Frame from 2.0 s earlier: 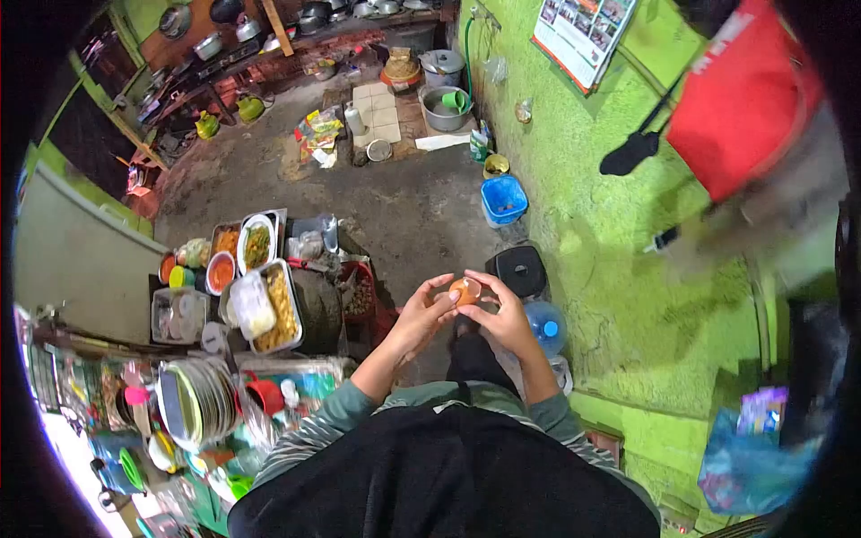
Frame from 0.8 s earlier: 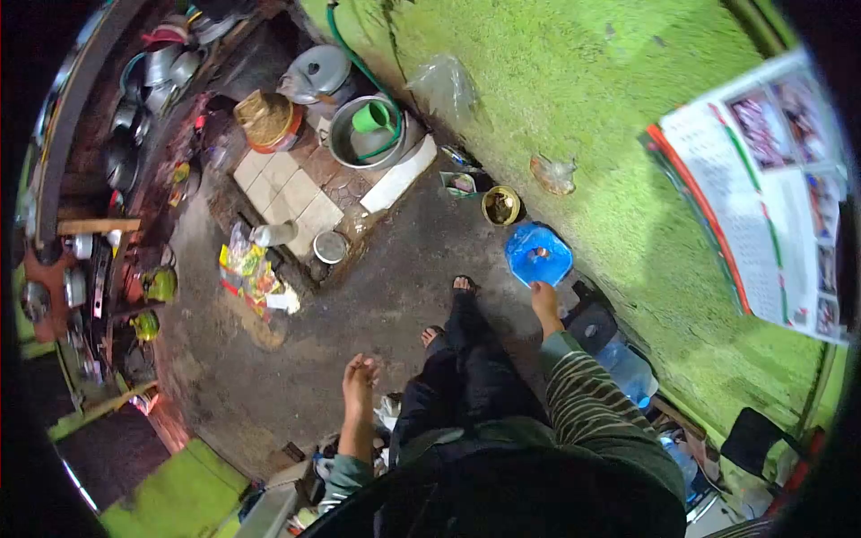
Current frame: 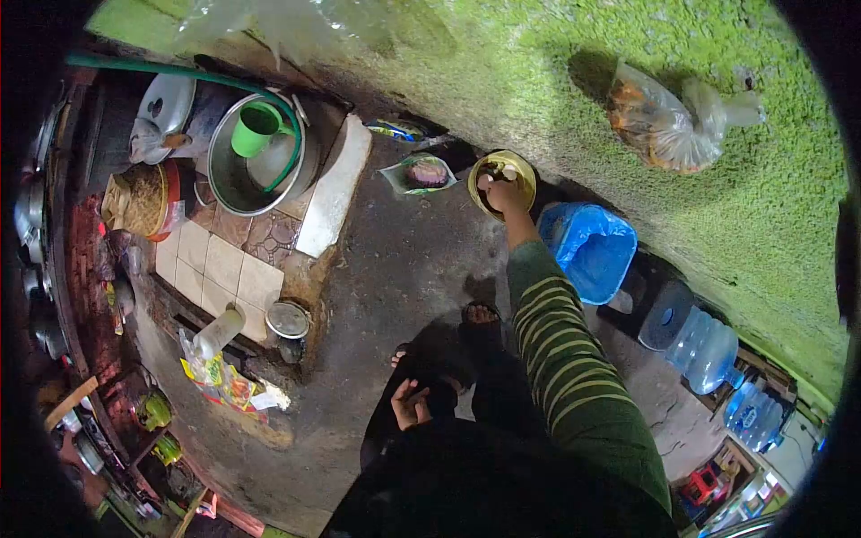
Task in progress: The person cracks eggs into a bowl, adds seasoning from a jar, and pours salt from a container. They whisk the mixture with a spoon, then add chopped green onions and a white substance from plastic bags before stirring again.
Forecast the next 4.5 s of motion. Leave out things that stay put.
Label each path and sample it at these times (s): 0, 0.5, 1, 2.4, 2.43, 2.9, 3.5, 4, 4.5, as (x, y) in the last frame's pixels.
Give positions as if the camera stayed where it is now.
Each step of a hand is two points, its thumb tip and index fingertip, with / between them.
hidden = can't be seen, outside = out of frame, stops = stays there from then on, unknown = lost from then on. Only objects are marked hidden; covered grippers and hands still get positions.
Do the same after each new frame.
left hand: (420, 396)/(403, 384) (442, 416)/(438, 403) (267, 422)/(268, 411) (248, 274)/(260, 272) (248, 274)/(258, 270) (180, 334)/(188, 329) outside outside outside
right hand: (491, 190)/(494, 187) (588, 266)/(590, 249) (423, 264)/(434, 260) (261, 195)/(261, 199) (250, 207)/(250, 212) (129, 277)/(130, 274) (115, 399)/(123, 377) outside outside

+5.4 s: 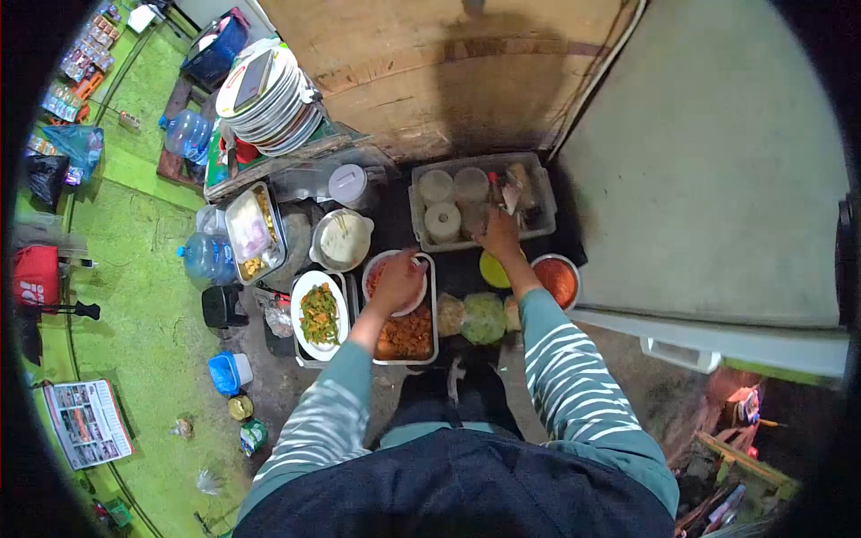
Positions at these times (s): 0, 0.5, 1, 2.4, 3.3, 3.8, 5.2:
clear jar of brown seasoning: (475, 219) (478, 215) (456, 300) (118, 280) (174, 74) (227, 9) (273, 18)
translucent round jar lid: (475, 217) (479, 213) (463, 297) (120, 279) (176, 74) (228, 9) (272, 19)
white salt container: (443, 221) (443, 220) (393, 422) (121, 305) (166, 80) (216, 19) outside
left hand: (424, 267)/(416, 253) (458, 234)/(431, 203) (410, 440)/(374, 406) (125, 310)/(115, 295) (166, 86)/(169, 69) (213, 25)/(221, 12) outside
right hand: (475, 237)/(490, 209) (475, 227)/(497, 184) (463, 316)/(464, 262) (125, 293)/(115, 266) (174, 85)/(180, 61) (222, 20)/(232, 1) (279, 16)/(274, 20)

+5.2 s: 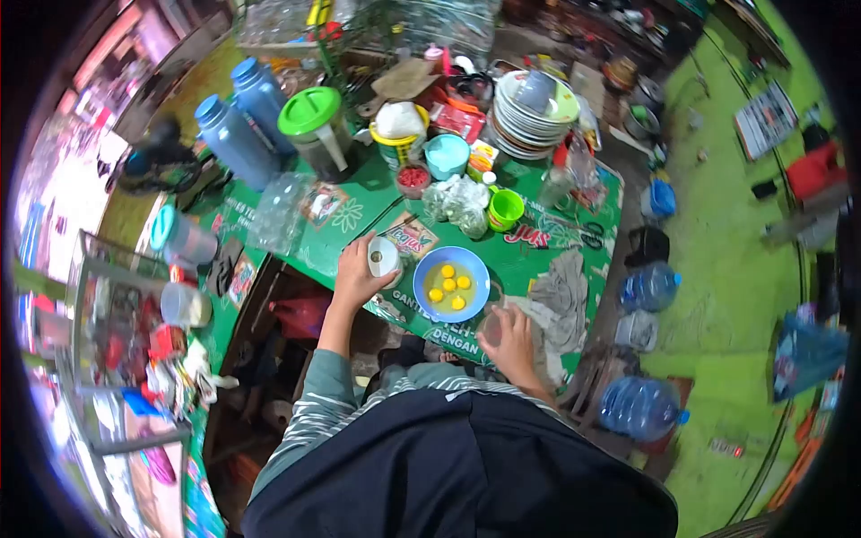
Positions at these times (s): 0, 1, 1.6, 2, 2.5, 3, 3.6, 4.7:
clear jar of brown seasoning: (495, 327) (403, 269) (410, 266) (408, 265) (431, 266) (423, 256) (417, 248) (418, 249)
translucent round jar lid: (498, 328) (424, 251) (422, 267) (422, 262) (458, 236) (450, 224) (439, 211) (438, 212)
white salt container: (381, 257) (362, 240) stops
small red plastic spoon: hidden hidden hidden hidden (433, 269) (439, 265) stops
left hand: (394, 275)/(371, 230) (400, 241)/(435, 239) (403, 236)/(433, 238) (401, 236)/(432, 233) (415, 226)/(441, 232) (410, 217)/(445, 210) (395, 207)/(435, 196) (395, 206)/(433, 195)
right hand: (481, 335)/(495, 308) (410, 242)/(425, 221) (400, 280)/(421, 224) (416, 290)/(413, 230) (468, 232)/(471, 217) (439, 271)/(451, 268) (436, 258)/(452, 259) (444, 256)/(455, 258)

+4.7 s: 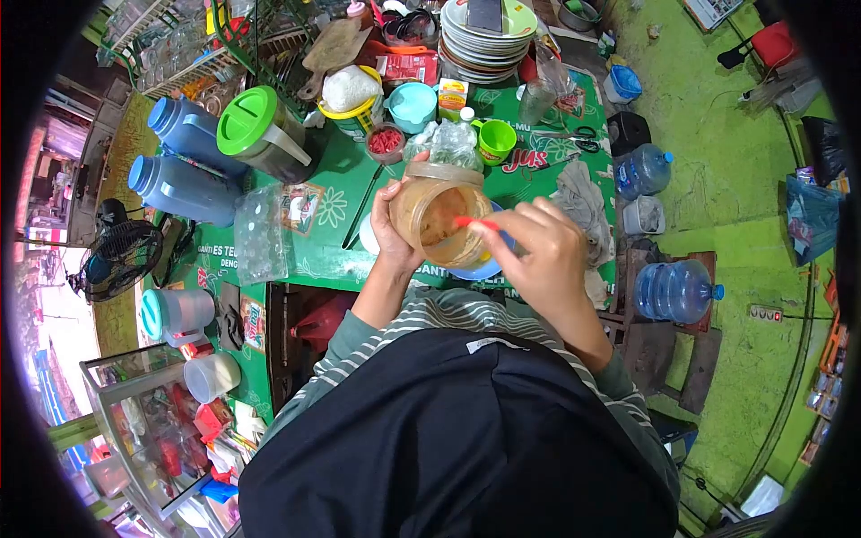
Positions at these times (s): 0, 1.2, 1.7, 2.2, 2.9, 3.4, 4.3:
clear jar of brown seasoning: (437, 221) (440, 215) (442, 213) (434, 216) (390, 222) (423, 219) (431, 222)
translucent round jar lid: (444, 172) (443, 167) (445, 168) (436, 173) (389, 184) (425, 174) (435, 179)
small red plastic spoon: (471, 223) (487, 207) (478, 218) (492, 217) (523, 220) (465, 224) (461, 234)
left hand: (395, 184)/(428, 155) (394, 180)/(425, 152) (397, 182)/(427, 157) (393, 190)/(419, 166) (347, 209)/(367, 196) (379, 194)/(412, 182) (390, 190)/(421, 169)
right hand: (484, 224)/(497, 222) (497, 215)/(506, 212) (487, 225)/(501, 230) (507, 215)/(512, 230) (533, 232)/(536, 229) (488, 233)/(490, 226) (462, 239)/(475, 244)

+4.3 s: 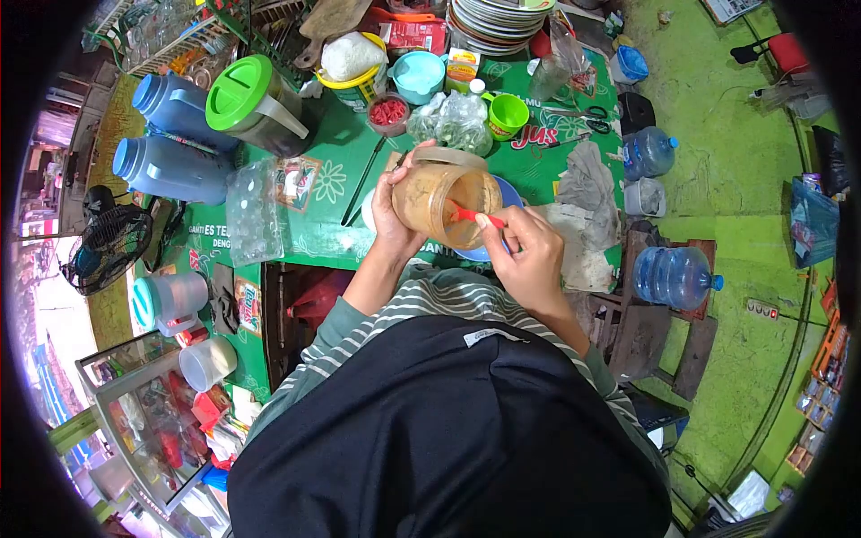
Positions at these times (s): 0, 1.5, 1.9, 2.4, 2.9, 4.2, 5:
clear jar of brown seasoning: (444, 203) (439, 206) (428, 202) (408, 195) (432, 203) (414, 199) (427, 198)
translucent round jar lid: (449, 156) (446, 162) (433, 158) (405, 151) (438, 156) (416, 154) (430, 154)
small red plastic spoon: (475, 217) (468, 214) (496, 211) (548, 199) (464, 211) (473, 208) (470, 205)
left hand: (400, 167)/(433, 144) (400, 171)/(433, 150) (385, 170)/(412, 152) (356, 170)/(381, 155) (388, 168)/(421, 144) (369, 170)/(400, 141) (381, 167)/(412, 141)
right hand: (480, 225)/(495, 230) (481, 218)/(489, 223) (519, 205)/(518, 217) (572, 205)/(573, 219) (477, 214)/(488, 221) (484, 214)/(498, 220) (489, 201)/(492, 216)

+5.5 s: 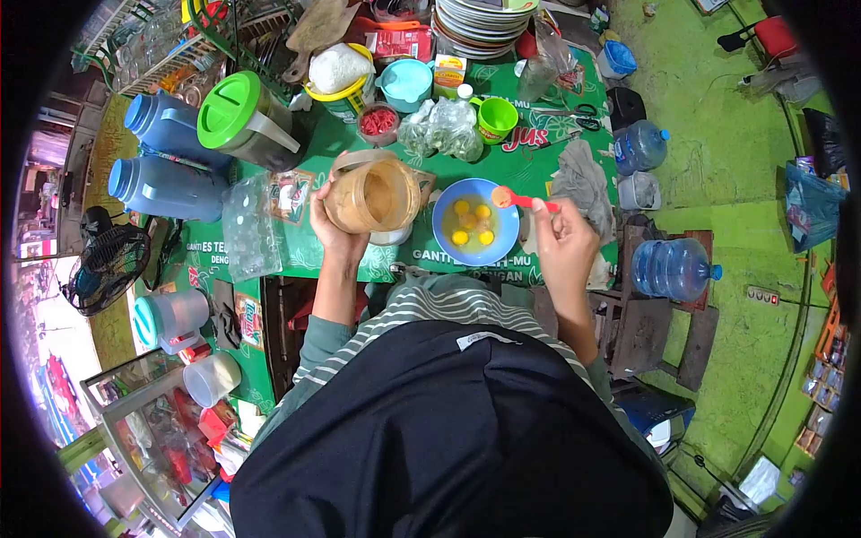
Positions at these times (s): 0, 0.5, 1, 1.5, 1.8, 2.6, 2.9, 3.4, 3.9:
clear jar of brown seasoning: (374, 196) (406, 204) (415, 207) (377, 198) (398, 201) (418, 208) (396, 203) (423, 208) (453, 236)
translucent round jar lid: (367, 156) (406, 160) (416, 162) (372, 156) (396, 158) (420, 162) (392, 160) (423, 162) (505, 208)
small red plastic spoon: (523, 202) (442, 211) (448, 213) (534, 201) (486, 198) (456, 211) (497, 208) (458, 205) (470, 253)
left hand: (325, 184)/(348, 156) (359, 179)/(387, 149) (370, 178)/(400, 150) (329, 182)/(350, 164) (350, 177)/(378, 149) (373, 178)/(404, 151) (349, 181)/(377, 153) (380, 177)/(403, 170) (441, 206)/(481, 211)
right hand: (536, 205)/(546, 217) (455, 216)/(468, 221) (462, 211)/(469, 222) (543, 205)/(551, 211) (506, 204)/(514, 209) (470, 210)/(475, 220) (527, 203)/(523, 213) (472, 212)/(489, 223) (493, 259)/(493, 169)

